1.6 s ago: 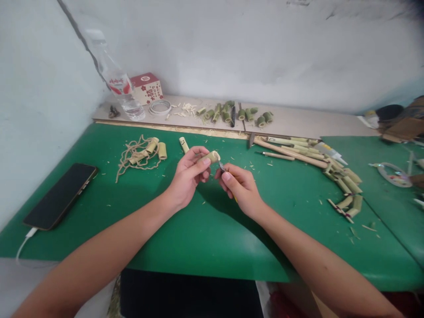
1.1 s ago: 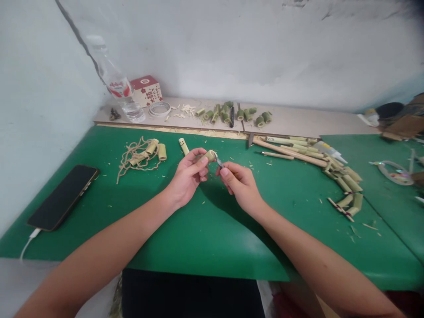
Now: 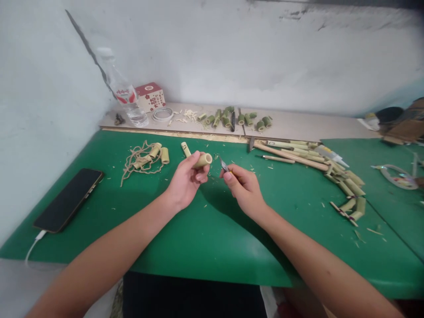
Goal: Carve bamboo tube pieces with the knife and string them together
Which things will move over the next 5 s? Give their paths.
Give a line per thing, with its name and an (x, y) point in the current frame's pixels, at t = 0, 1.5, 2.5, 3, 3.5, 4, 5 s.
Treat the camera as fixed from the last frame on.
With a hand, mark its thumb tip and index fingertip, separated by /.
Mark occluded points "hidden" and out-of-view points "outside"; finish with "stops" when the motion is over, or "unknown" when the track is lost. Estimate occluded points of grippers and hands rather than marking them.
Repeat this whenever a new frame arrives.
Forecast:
short green bamboo tube piece: (203, 160) (204, 171) (207, 179) (207, 165) (208, 169) (208, 166) (211, 162)
yellow and black utility knife: (229, 174) (223, 186) (230, 173) (226, 181) (226, 183) (226, 176) (244, 177)
left hand: (202, 145)/(204, 159) (208, 153)/(199, 178) (212, 158)/(202, 181) (206, 153)/(203, 163) (207, 154)/(205, 169) (206, 155)/(198, 170) (215, 164)/(206, 160)
right hand: (223, 172)/(224, 184) (213, 191)/(215, 191) (221, 174)/(224, 181) (216, 182)/(219, 188) (216, 186)/(218, 190) (221, 173)/(221, 186) (235, 163)/(230, 169)

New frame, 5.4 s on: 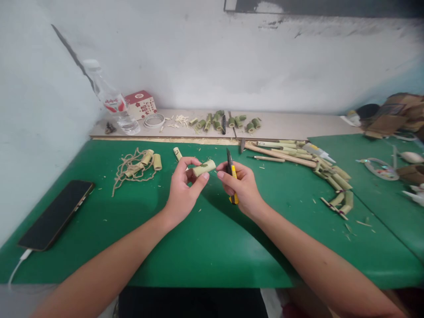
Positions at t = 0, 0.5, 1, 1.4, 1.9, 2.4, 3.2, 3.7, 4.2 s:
short green bamboo tube piece: (204, 168) (205, 169) (205, 173) (206, 173) (208, 172) (215, 164) (214, 168) stops
left hand: (209, 173)/(199, 167) (210, 176)/(198, 171) (210, 177)/(202, 174) (212, 177)/(203, 172) (209, 173)/(204, 171) (200, 165)/(200, 165) (206, 169)/(205, 171) stops
right hand: (215, 171)/(217, 171) (212, 172)/(216, 172) (210, 173)/(217, 175) (213, 171)/(216, 171) (215, 171)/(218, 173) (223, 164)/(227, 166) (220, 166)/(225, 170) (219, 167)/(224, 172) (219, 167)/(228, 174)

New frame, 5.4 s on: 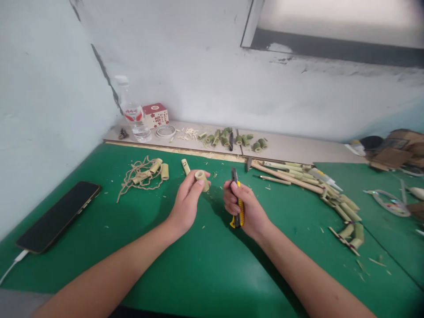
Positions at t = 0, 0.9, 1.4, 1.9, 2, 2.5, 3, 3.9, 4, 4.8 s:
short green bamboo tube piece: (203, 180) (207, 188) (206, 191) (203, 187) (205, 188) (208, 198) stops
yellow and black utility knife: (237, 200) (227, 198) (226, 202) (227, 200) (227, 200) (227, 200) (226, 204) (227, 206) (227, 206) (227, 199)
left hand: (203, 177)/(210, 179) (223, 197)/(212, 196) (227, 199)/(205, 199) (227, 200)/(204, 196) (228, 202)/(205, 197) (228, 199)/(204, 203) (229, 205)/(206, 201) (230, 207)/(206, 201) (229, 206)/(205, 202) (225, 198)/(205, 203)
right hand: (231, 182)/(224, 189) (219, 197)/(224, 211) (217, 200)/(229, 215) (217, 199)/(227, 211) (217, 201)/(227, 213) (218, 200)/(226, 212) (218, 205)/(230, 216) (219, 208)/(229, 218) (219, 207)/(230, 218) (218, 199)/(228, 211)

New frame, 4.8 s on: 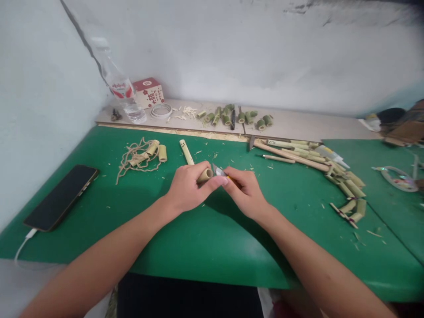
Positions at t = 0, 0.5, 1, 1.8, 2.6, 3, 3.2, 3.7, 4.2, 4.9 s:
short green bamboo tube piece: (205, 175) (199, 167) (202, 171) (203, 167) (213, 162) (214, 169) (218, 175) (222, 181) (221, 180) (223, 188)
yellow and black utility knife: (227, 178) (241, 180) (241, 179) (240, 179) (240, 179) (242, 177) (244, 175) (245, 171) (248, 167) (255, 159)
left hand: (224, 176)/(204, 183) (212, 163)/(201, 182) (204, 159)/(208, 178) (203, 169)/(211, 169) (220, 165)/(217, 163) (223, 175)/(221, 161) (226, 182)/(225, 160) (228, 189)/(233, 165) (227, 189)/(229, 163) (226, 195)/(231, 162)
right hand: (217, 177)/(228, 190) (234, 159)/(229, 175) (237, 155)/(231, 170) (235, 156)/(229, 172) (236, 156)/(229, 171) (240, 153)/(231, 169) (245, 152)/(232, 164) (230, 161)/(230, 164) (230, 160)/(236, 163) (234, 158)/(245, 163)

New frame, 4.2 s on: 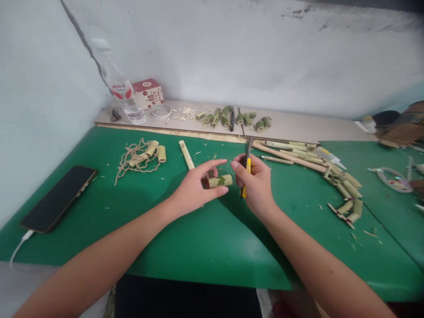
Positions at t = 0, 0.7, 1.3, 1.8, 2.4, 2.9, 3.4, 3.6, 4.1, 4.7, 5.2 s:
short green bamboo tube piece: (221, 181) (223, 189) (222, 189) (220, 181) (208, 169) (207, 170) (207, 163) (207, 161) (203, 162) (196, 158) (200, 155)
yellow and black utility knife: (247, 168) (253, 160) (249, 164) (244, 163) (260, 163) (250, 160) (253, 163) (249, 161) (249, 169) (251, 167) (253, 167)
left hand: (226, 190)/(228, 164) (225, 196)/(230, 163) (225, 197)/(228, 166) (225, 184)/(224, 162) (216, 173)/(210, 167) (213, 175)/(210, 168) (219, 171)/(211, 161) (219, 167)/(211, 159) (209, 166)/(205, 155) (201, 165)/(196, 149) (203, 158)/(203, 159)
right hand: (229, 161)/(235, 164) (233, 159)/(244, 165) (229, 162)/(239, 169) (230, 161)/(237, 167) (249, 159)/(253, 165) (240, 156)/(245, 163) (241, 158)/(246, 165) (237, 158)/(244, 165) (234, 166)/(242, 172) (237, 165)/(245, 171) (238, 165)/(245, 171)

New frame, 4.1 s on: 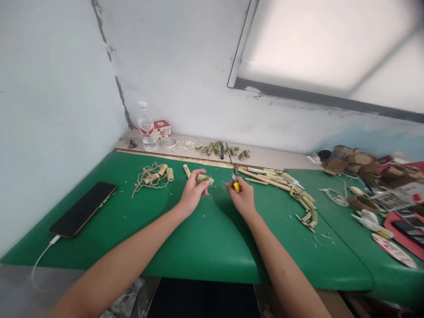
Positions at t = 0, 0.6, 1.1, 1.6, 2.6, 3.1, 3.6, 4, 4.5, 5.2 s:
yellow and black utility knife: (237, 185) (238, 184) (239, 184) (220, 180) (217, 187) stops
left hand: (210, 181)/(206, 174) (205, 179)/(200, 169) (205, 176)/(205, 177) (203, 178)/(206, 178) (218, 189)/(213, 179) (221, 194)/(215, 183) stops
right hand: (226, 183)/(232, 188) (228, 183)/(234, 188) (229, 183)/(234, 188) (210, 180)/(216, 184) (209, 187)/(213, 193) (209, 192)/(216, 199) (209, 191)/(214, 198) (208, 190)/(213, 196) (208, 191)/(215, 198) (208, 191)/(209, 195)

